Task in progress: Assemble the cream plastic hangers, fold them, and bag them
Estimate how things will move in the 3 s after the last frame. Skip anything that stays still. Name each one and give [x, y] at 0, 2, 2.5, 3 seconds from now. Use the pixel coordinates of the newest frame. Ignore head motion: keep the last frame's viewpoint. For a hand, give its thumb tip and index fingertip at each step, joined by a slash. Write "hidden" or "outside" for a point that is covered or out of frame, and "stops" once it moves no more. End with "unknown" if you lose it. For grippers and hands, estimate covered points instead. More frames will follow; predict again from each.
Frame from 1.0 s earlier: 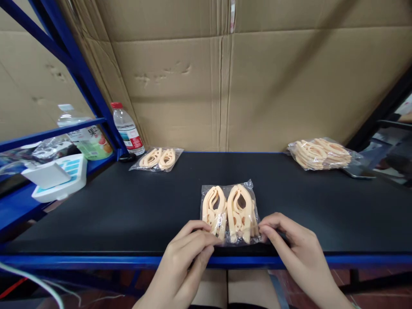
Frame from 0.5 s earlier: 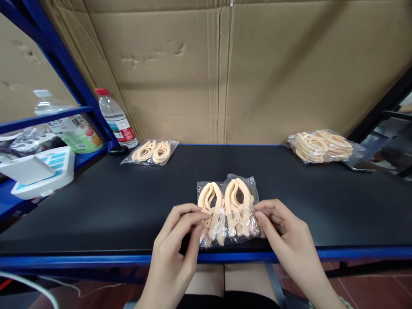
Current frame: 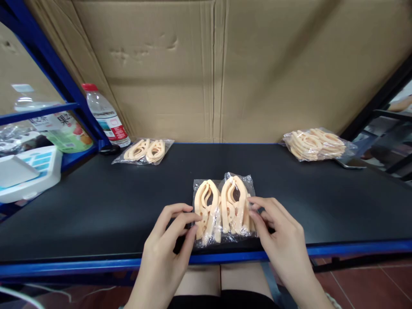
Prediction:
clear bag of folded cream hangers: [223, 209] [227, 272] [231, 275] [261, 266]
right hand: [256, 211]/[247, 207] [297, 278]/[283, 296] [278, 289]/[272, 258] [313, 286]/[288, 237]

